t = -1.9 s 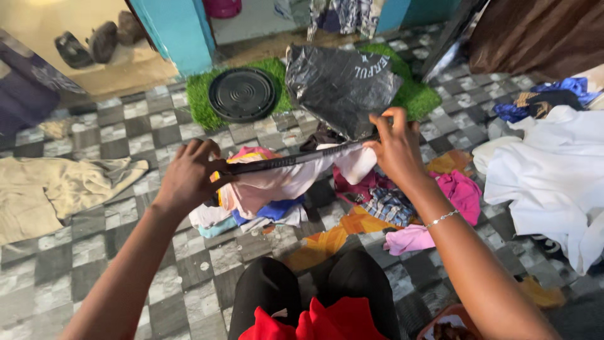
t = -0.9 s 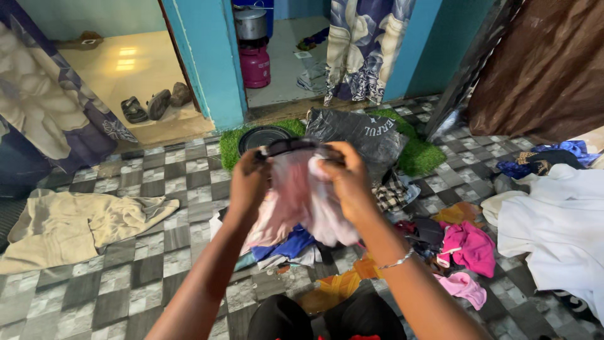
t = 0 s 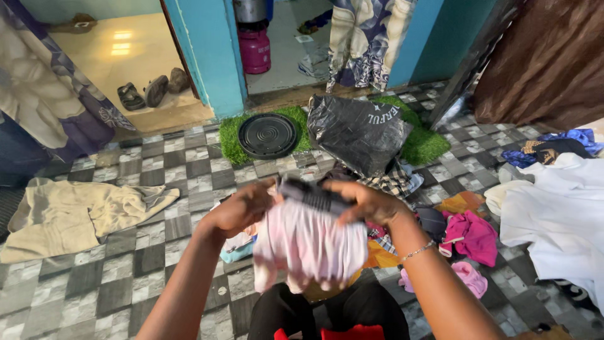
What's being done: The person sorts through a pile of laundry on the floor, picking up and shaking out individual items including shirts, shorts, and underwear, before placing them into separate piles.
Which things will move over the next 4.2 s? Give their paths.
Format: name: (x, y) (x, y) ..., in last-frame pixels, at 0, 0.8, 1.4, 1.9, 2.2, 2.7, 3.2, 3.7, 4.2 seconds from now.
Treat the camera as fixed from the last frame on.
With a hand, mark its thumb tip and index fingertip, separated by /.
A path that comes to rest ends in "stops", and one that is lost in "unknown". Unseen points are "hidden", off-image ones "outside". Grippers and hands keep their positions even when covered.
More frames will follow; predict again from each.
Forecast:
pale pink boxer briefs with dark waistband: (310, 238) (289, 254) (271, 191) (264, 204) stops
blue plaid boxer shorts: (387, 244) (387, 244) (387, 244) (387, 244) (399, 228) (367, 218) (354, 206) (341, 203) (318, 221)
left hand: (279, 200)/(294, 177) (250, 235)/(246, 229) (248, 204)/(240, 190) (287, 202)/(284, 194) (303, 204)/(302, 199) (337, 239)/(331, 231) (338, 239)/(326, 195) (342, 216)/(329, 194) (285, 165)/(275, 162)
right hand: (340, 220)/(317, 192) (318, 220)/(320, 208) (309, 193)/(310, 184) (385, 211)/(391, 208) (394, 245)/(405, 237) (398, 223)/(393, 217) (376, 192)/(369, 182) (347, 207)/(367, 182) (372, 227)/(359, 201)

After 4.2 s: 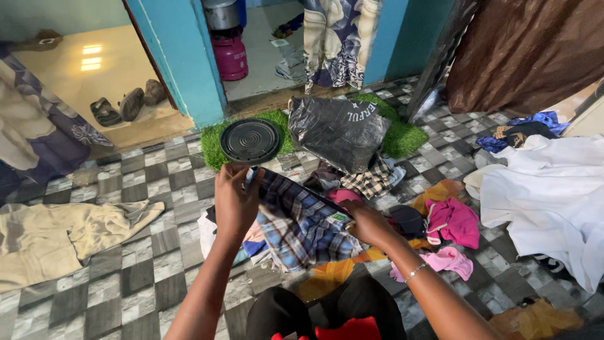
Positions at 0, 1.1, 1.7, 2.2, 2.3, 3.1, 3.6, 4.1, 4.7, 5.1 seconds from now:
blue plaid boxer shorts: (300, 225) (297, 224) (294, 247) (308, 271) (299, 267) (244, 206) stops
black and beige checked boxer shorts: (368, 179) (368, 179) (368, 179) (368, 179) (368, 179) (368, 179) (368, 179) (358, 175) (335, 165) (326, 181)
left hand: (262, 172)/(252, 170) (288, 173)/(273, 157) (266, 194)/(256, 204) (258, 264)/(267, 260) (253, 257)/(260, 259) (239, 221)/(224, 208) (271, 190)/(266, 181) (315, 186)/(316, 179) (327, 170)/(322, 142) (301, 166)/(303, 137)
right hand: (355, 226)/(340, 202) (288, 172)/(280, 156) (322, 220)/(312, 197) (325, 245)/(334, 235) (323, 241)/(328, 232) (310, 216)/(316, 211) (359, 180)/(364, 175) (368, 162)/(374, 157) (367, 162)/(351, 144) (366, 147)/(363, 139)

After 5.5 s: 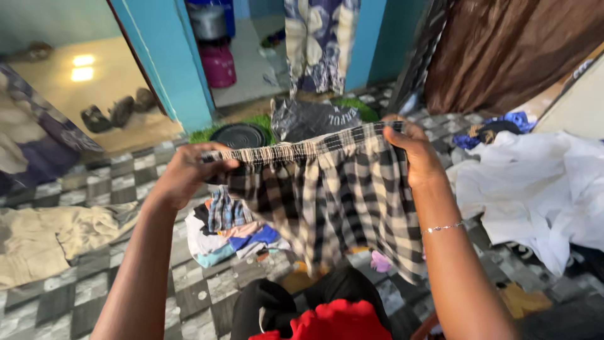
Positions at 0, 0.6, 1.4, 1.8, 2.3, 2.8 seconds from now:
black and beige checked boxer shorts: (326, 196) (289, 179) (291, 222) (273, 243) (240, 177) (248, 185)
left hand: (235, 164)/(234, 160) (293, 142)/(276, 132) (249, 208)/(258, 205) (241, 227)/(240, 226) (201, 188)/(201, 188) (233, 206)/(222, 188)
right hand: (380, 132)/(381, 127) (295, 173)/(286, 148) (317, 194)/(315, 192) (307, 222)/(305, 216) (269, 182)/(270, 179) (358, 232)/(362, 229)

